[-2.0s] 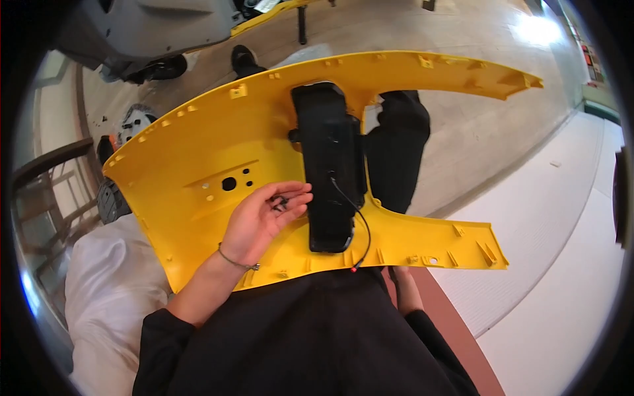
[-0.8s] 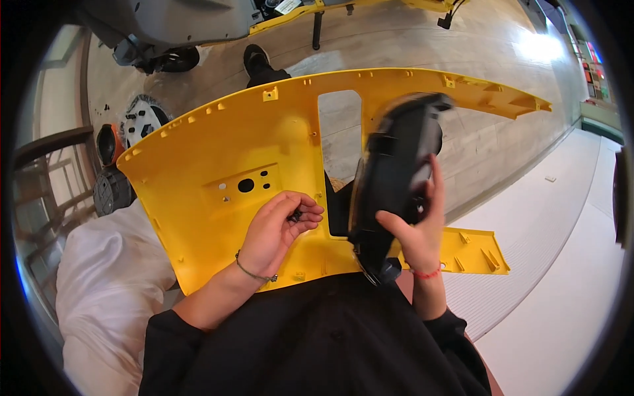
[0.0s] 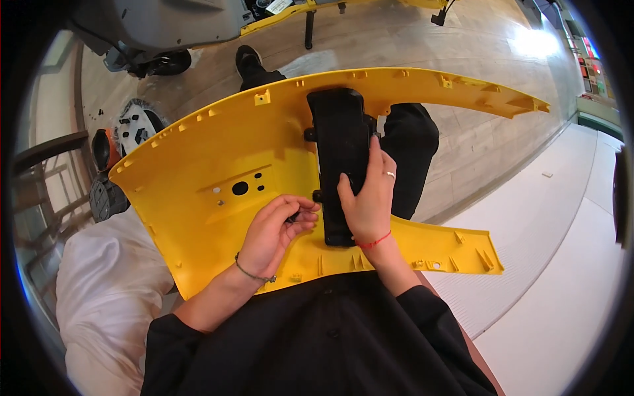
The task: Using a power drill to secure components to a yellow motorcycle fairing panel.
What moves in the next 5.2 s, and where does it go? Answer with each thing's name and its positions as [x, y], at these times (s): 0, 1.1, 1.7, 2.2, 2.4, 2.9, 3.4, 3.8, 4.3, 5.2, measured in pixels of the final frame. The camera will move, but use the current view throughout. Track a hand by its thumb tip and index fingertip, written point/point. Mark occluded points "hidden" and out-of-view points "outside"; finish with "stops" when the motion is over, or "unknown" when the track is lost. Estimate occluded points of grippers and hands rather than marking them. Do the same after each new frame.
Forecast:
black lamp housing with cable: [342, 163] [337, 161] [339, 161] [336, 163] [339, 164] [341, 159] [350, 153] [351, 163] [350, 164] [355, 166]
yellow fairing panel: [284, 173] [284, 173] [284, 173] [284, 169] [284, 170] [285, 162] [294, 166] [295, 175] [297, 171] [300, 167]
left hand: [292, 202]/[308, 203] [297, 204]/[313, 204] [290, 202]/[307, 202] [294, 202]/[309, 207] [297, 202]/[310, 209] [302, 191]/[295, 207] [321, 209]/[303, 217] [330, 226]/[314, 230] [347, 197]/[319, 196] [349, 206]/[322, 204]
right hand: [342, 180]/[377, 139] [327, 194]/[366, 144] [329, 196]/[367, 146] [364, 148]/[376, 139] [356, 165]/[363, 144] [351, 165]/[369, 147] [360, 154]/[369, 134] [361, 166]/[367, 151] [359, 167]/[370, 162] [363, 178]/[379, 164]

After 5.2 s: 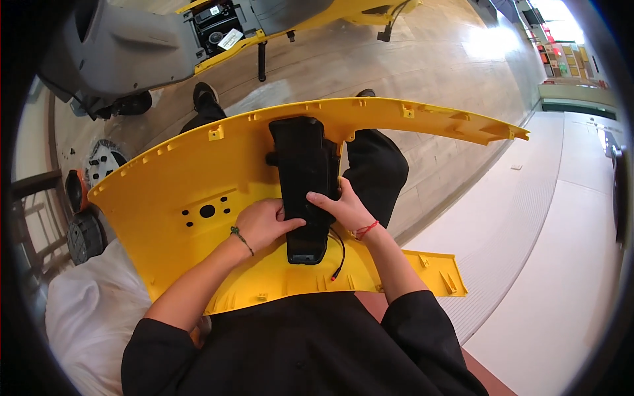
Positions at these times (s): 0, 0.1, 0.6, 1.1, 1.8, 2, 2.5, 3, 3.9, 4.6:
black and red cordless drill: hidden hidden hidden hidden hidden hidden hidden hidden [358, 254] [396, 240]
handful of small black screws: hidden hidden hidden hidden [263, 218] [263, 210] [253, 218] [249, 223] [239, 222] [246, 225]
left hand: [302, 224]/[277, 226] [301, 225]/[275, 229] [299, 222]/[276, 227] [288, 213]/[284, 229] [257, 199]/[280, 201] [254, 192]/[279, 188] [256, 196]/[262, 200] [255, 206]/[256, 203] [242, 205]/[245, 206] [249, 209]/[250, 209]
right hand: [312, 196]/[329, 181] [314, 196]/[327, 183] [319, 195]/[327, 183] [317, 200]/[327, 184] [341, 183]/[346, 170] [323, 216]/[323, 206] [343, 351]/[341, 348] [363, 277]/[363, 275] [367, 260]/[369, 259] [333, 239]/[334, 239]

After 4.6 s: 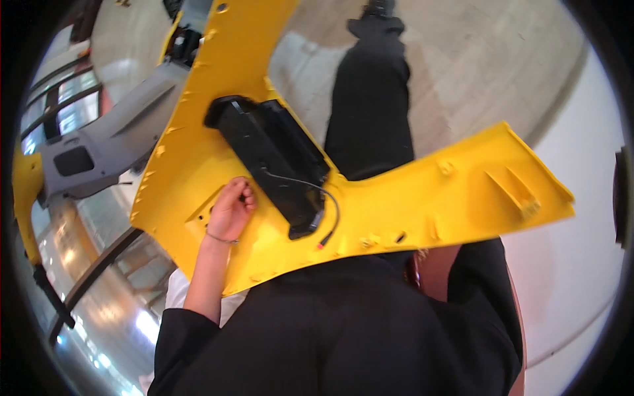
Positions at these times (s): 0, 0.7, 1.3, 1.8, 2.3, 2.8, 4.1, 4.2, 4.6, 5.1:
black and red cordless drill: [488, 166] [533, 132] hidden [284, 267] [281, 246] [280, 239] [287, 243] [281, 247] [266, 235] [237, 221]
handful of small black screws: [243, 199] [249, 193] [253, 192] hidden hidden hidden [222, 200] [222, 200] hidden hidden
small black screw: hidden hidden hidden [238, 181] [217, 190] [218, 185] [222, 183] [222, 183] [238, 173] [239, 157]
left hand: [240, 184]/[244, 183] [248, 178]/[253, 178] [250, 174]/[255, 170] [231, 185]/[239, 176] [211, 193]/[216, 181] [213, 187]/[216, 177] [215, 187]/[220, 176] [215, 187]/[220, 175] [232, 176]/[235, 169] [231, 167]/[240, 153]
right hand: [418, 177]/[423, 176] [522, 191]/[515, 177] unknown

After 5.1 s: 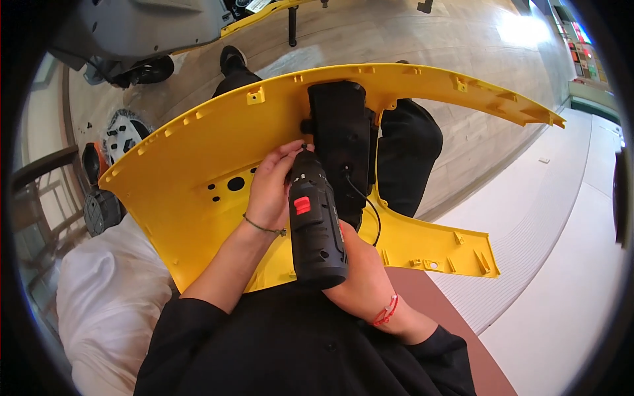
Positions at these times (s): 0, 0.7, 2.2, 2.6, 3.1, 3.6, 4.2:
black and red cordless drill: [315, 223] [302, 200] [307, 191] [308, 189] [311, 187] [309, 185] [307, 183]
left hand: [291, 152]/[303, 143] [295, 133]/[301, 125] [288, 149]/[307, 161] [288, 145]/[309, 161] [291, 142]/[311, 160] stops
right hand: [313, 265]/[326, 225] [314, 245]/[330, 198] [314, 233]/[326, 194] [315, 230]/[336, 180] [312, 224]/[326, 194] [306, 220]/[329, 203] [309, 216]/[325, 199]

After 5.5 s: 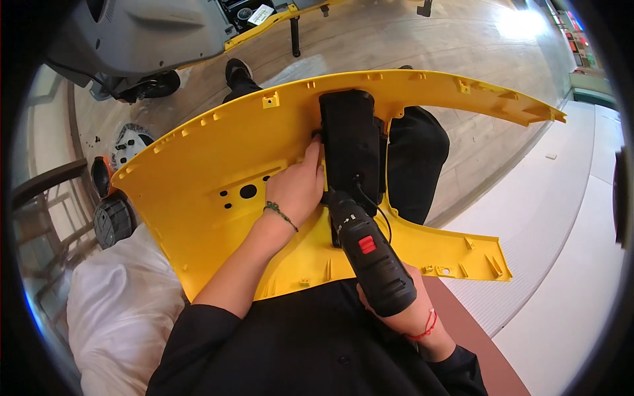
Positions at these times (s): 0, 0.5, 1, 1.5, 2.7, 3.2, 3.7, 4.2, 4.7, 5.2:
black and red cordless drill: [371, 253] [382, 259] [418, 265] [406, 280] [404, 277] [404, 279] [381, 283] [345, 288] [341, 278] [335, 267]
left hand: [320, 170]/[314, 142] [318, 175]/[311, 152] [328, 191]/[329, 181] [320, 208]/[324, 202] [322, 208]/[331, 209] [323, 207]/[331, 212] [324, 209]/[333, 212] [314, 211]/[316, 212] [314, 214]/[320, 214] [316, 212]/[326, 210]
right hand: [361, 287]/[365, 269] [371, 291]/[374, 278] [403, 301]/[399, 280] [397, 316]/[396, 295] [396, 305]/[390, 289] [395, 312]/[396, 291] [374, 314]/[376, 285] [354, 316]/[360, 279] [353, 307]/[360, 273] [356, 294]/[359, 266]

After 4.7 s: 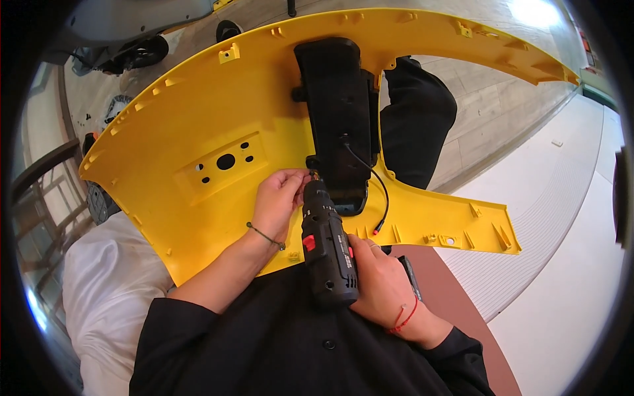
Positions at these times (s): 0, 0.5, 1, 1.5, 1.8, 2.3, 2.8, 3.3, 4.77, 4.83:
black and red cordless drill: [327, 246] [321, 233] [316, 226] [314, 218] [315, 219] [318, 216] [318, 215] [315, 214] [350, 264] [348, 263]
left hand: [300, 173]/[307, 173] [302, 170]/[314, 169] [308, 163]/[320, 165] [303, 163]/[318, 162] [295, 170]/[311, 181] [277, 175]/[290, 182] [282, 182]/[292, 187] [284, 179]/[291, 185] [305, 190]/[299, 164] [306, 191]/[299, 165]
right hand: [340, 280]/[349, 240] [343, 265]/[348, 232] [326, 259]/[342, 222] [335, 253]/[345, 224] [331, 251]/[344, 232] [324, 250]/[345, 230] [323, 248]/[345, 229] [320, 247]/[344, 226] [358, 291]/[363, 253] [357, 291]/[362, 254]

